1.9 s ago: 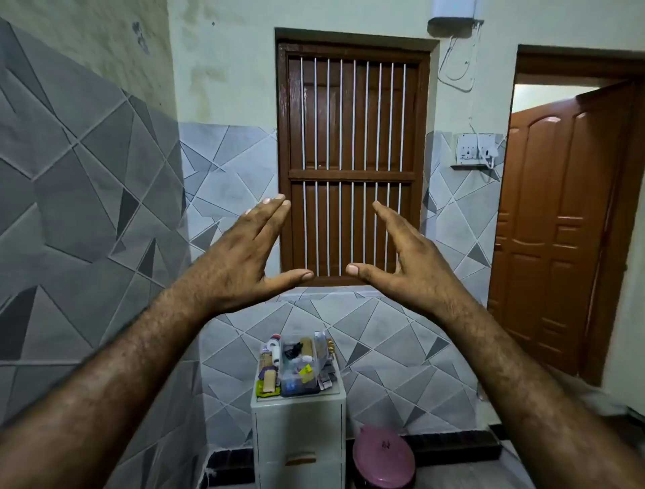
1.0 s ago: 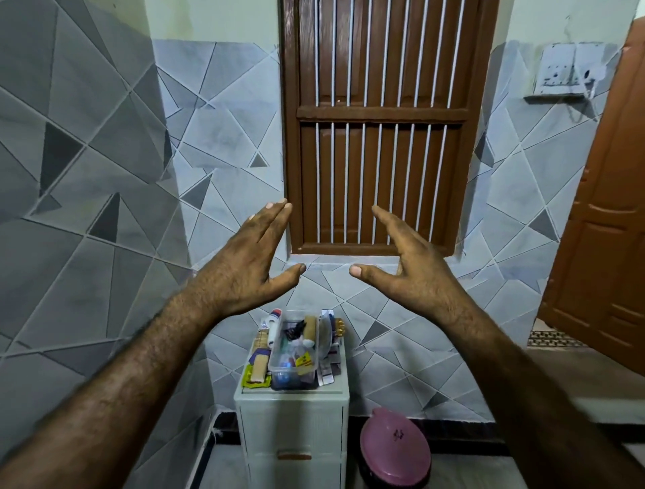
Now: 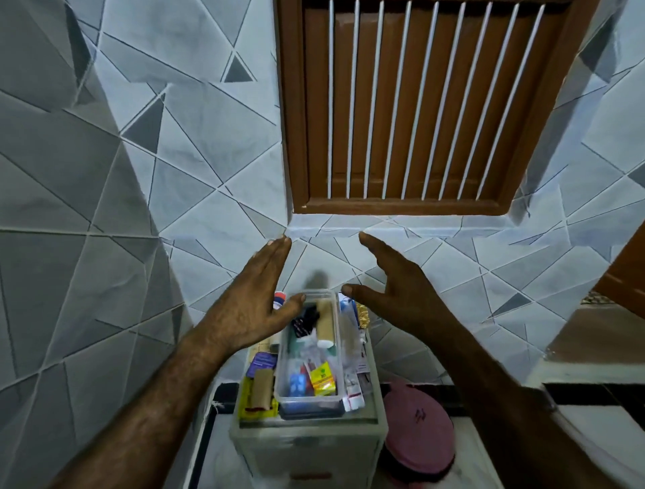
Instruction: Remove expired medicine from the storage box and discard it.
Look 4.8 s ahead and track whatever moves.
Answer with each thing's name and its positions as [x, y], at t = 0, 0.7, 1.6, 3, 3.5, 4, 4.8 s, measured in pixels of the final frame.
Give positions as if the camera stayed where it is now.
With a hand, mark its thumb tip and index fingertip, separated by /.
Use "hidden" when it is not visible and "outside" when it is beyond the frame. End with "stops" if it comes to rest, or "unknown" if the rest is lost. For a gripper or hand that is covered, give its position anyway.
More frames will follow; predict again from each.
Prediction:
yellow medicine strip: [321, 378] [321, 378] [320, 388] [312, 352] [353, 319] [409, 315] [445, 330]
clear plastic pouch: [314, 361] [314, 361] [311, 351] [326, 348] [359, 310] [418, 322] [448, 325]
left hand: [303, 293]/[288, 236] [315, 343]/[309, 303] [326, 388]/[307, 346] [314, 340]/[313, 341] [351, 313]/[352, 310] [401, 309]/[405, 307] [439, 321]/[442, 321]
right hand: [343, 285]/[361, 232] [313, 325]/[328, 297] [310, 346]/[320, 341] [337, 346]/[333, 343] [361, 321]/[365, 318] [418, 312]/[419, 310] [453, 328]/[452, 322]

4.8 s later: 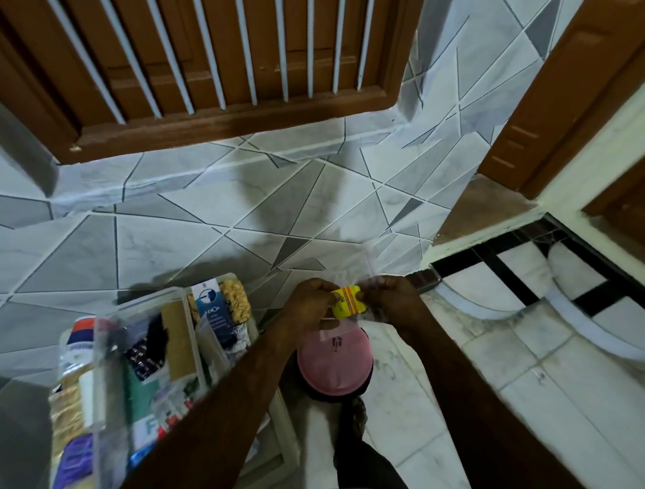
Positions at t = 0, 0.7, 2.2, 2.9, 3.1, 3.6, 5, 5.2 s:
yellow medicine strip: [348, 300] [367, 316] hidden hidden hidden hidden hidden hidden
clear plastic pouch: [350, 287] [370, 306] hidden hidden hidden [250, 325] [233, 308] [278, 291]
left hand: [338, 294]/[341, 292] [352, 314]/[356, 313] [339, 339]/[335, 339] [349, 303]/[345, 297] [339, 301]/[341, 300] [255, 324]/[254, 310] [229, 330]/[232, 311] [262, 303]/[274, 298]
right hand: [357, 300]/[355, 294] [381, 318]/[378, 311] [351, 343]/[353, 343] [364, 304]/[359, 304] [357, 294]/[350, 294] [265, 316]/[255, 312] [250, 313]/[241, 296] [298, 285]/[291, 270]

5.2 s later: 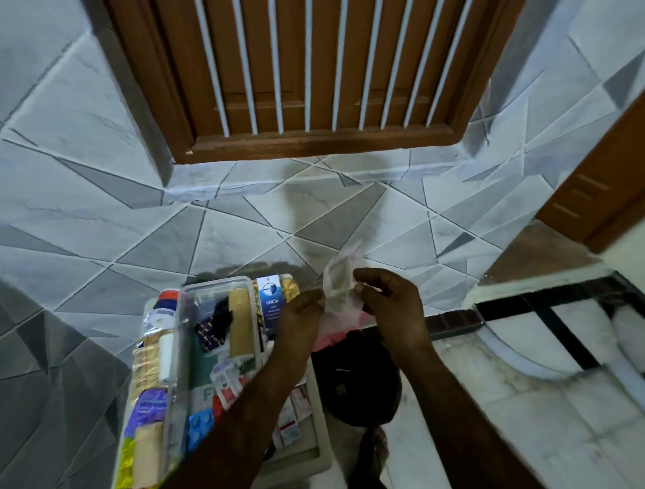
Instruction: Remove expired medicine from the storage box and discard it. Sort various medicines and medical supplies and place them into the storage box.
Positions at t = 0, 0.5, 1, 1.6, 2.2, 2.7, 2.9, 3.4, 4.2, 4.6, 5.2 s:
clear plastic pouch: [341, 290] [397, 310] [389, 336] hidden hidden hidden hidden hidden hidden hidden hidden
short beige bandage roll: [148, 453] [148, 453] [148, 453] [148, 453] [148, 453] [148, 453] [148, 453] [148, 453] [148, 453] [153, 455] [149, 382]
left hand: [324, 299]/[336, 296] [379, 312]/[380, 311] [381, 343]/[375, 337] [382, 342]/[373, 332] [374, 296]/[369, 280] [276, 308]/[267, 276] [230, 338]/[226, 305] [224, 383]/[218, 350] [149, 458]/[145, 387] [143, 485]/[151, 407] [153, 409]/[144, 345]
right hand: [360, 288]/[355, 273] [412, 305]/[408, 297] [395, 334]/[391, 327] [399, 341]/[396, 336] [382, 289]/[381, 278] [299, 295]/[298, 277] [263, 321]/[258, 302] [244, 360]/[245, 341] [226, 367]/[223, 352] [214, 368]/[213, 354] [219, 356]/[223, 339]

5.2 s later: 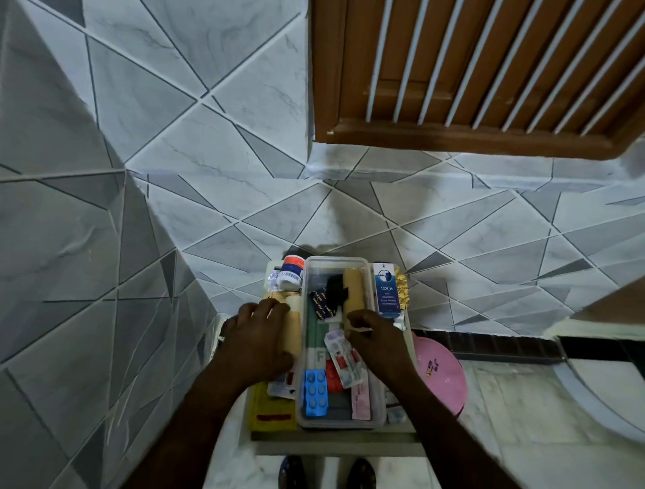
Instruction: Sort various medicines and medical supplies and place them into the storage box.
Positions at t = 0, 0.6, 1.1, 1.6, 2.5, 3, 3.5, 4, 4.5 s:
short beige bandage roll: [290, 335] [325, 291] [324, 290] [319, 287] [319, 287] hidden hidden hidden hidden
white gauze roll: [293, 302] [293, 302] [293, 302] [293, 302] [287, 310] [320, 283] stops
blue and white medicine carton: [386, 289] [386, 289] [386, 289] [386, 289] [388, 285] [392, 274] [346, 281] [336, 281] [334, 280]
left hand: [295, 359]/[287, 302] [329, 308]/[321, 268] [328, 308]/[321, 271] [298, 292]/[298, 266] [297, 332]/[281, 283] [320, 304]/[315, 256] [321, 301]/[315, 260] [318, 299]/[311, 259] [315, 300]/[312, 260]
right hand: [349, 329]/[350, 313] [357, 311]/[357, 297] [355, 307]/[353, 297] [367, 301]/[365, 291] [374, 306]/[394, 291] [387, 288]/[405, 278] [339, 297]/[355, 278] [323, 300]/[338, 278] [320, 301]/[337, 277]

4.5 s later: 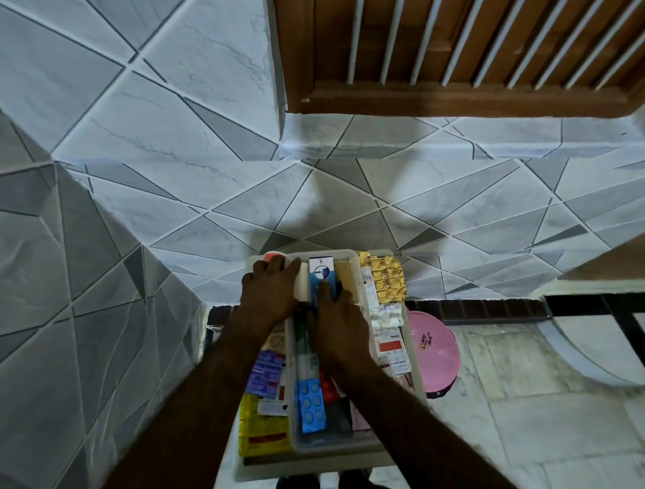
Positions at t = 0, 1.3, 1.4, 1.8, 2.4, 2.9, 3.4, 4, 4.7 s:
small jar with orange lid: [273, 258] [273, 258] [273, 258] [273, 258] [272, 269] [263, 279] [252, 270] [315, 340] [319, 337]
left hand: [303, 302]/[296, 257] [304, 305]/[299, 256] [304, 305]/[300, 257] [308, 308]/[299, 254] [279, 295]/[271, 250] [269, 299]/[255, 259] [262, 298]/[240, 254] [316, 375]/[305, 322] [318, 358]/[310, 309]
right hand: [308, 307]/[326, 276] [319, 340]/[328, 283] [319, 333]/[329, 285] [317, 329]/[328, 274] [409, 322]/[407, 315] [403, 328]/[403, 324] [388, 334]/[395, 327] [387, 329]/[392, 319] [383, 346]/[394, 340]

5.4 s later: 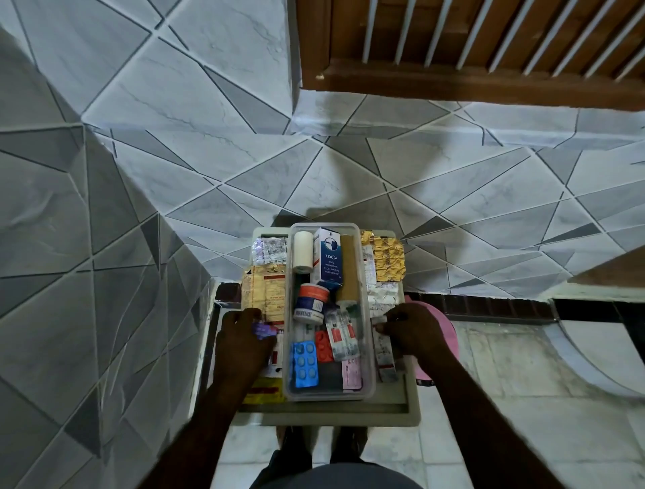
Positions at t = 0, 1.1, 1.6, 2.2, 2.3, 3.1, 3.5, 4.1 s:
purple sachet: [265, 331] [308, 340] [323, 360] [313, 371] stops
narrow silver pill strip: [383, 346] [339, 340] [353, 358] stops
wide silver pill strip with red label: [385, 322] [385, 322] [385, 322] [385, 322] [384, 322] [400, 308] [360, 313] [347, 336]
small white pill strip: [273, 361] [273, 361] [273, 361] [273, 361] [270, 350] [272, 349] [271, 351] [304, 343]
left hand: [276, 337]/[261, 315] [302, 322]/[314, 307] [319, 344]/[323, 321] [273, 353]/[254, 337] [279, 358]/[256, 338] [284, 364]/[262, 337] [272, 350]/[265, 337] [291, 339]/[293, 333]
right hand: [378, 326]/[383, 323] [347, 314]/[346, 305] [396, 308]/[396, 311] [379, 338]/[399, 332] [376, 333]/[401, 320] [412, 313]/[409, 311] [374, 316]/[376, 317] [358, 336]/[362, 330]

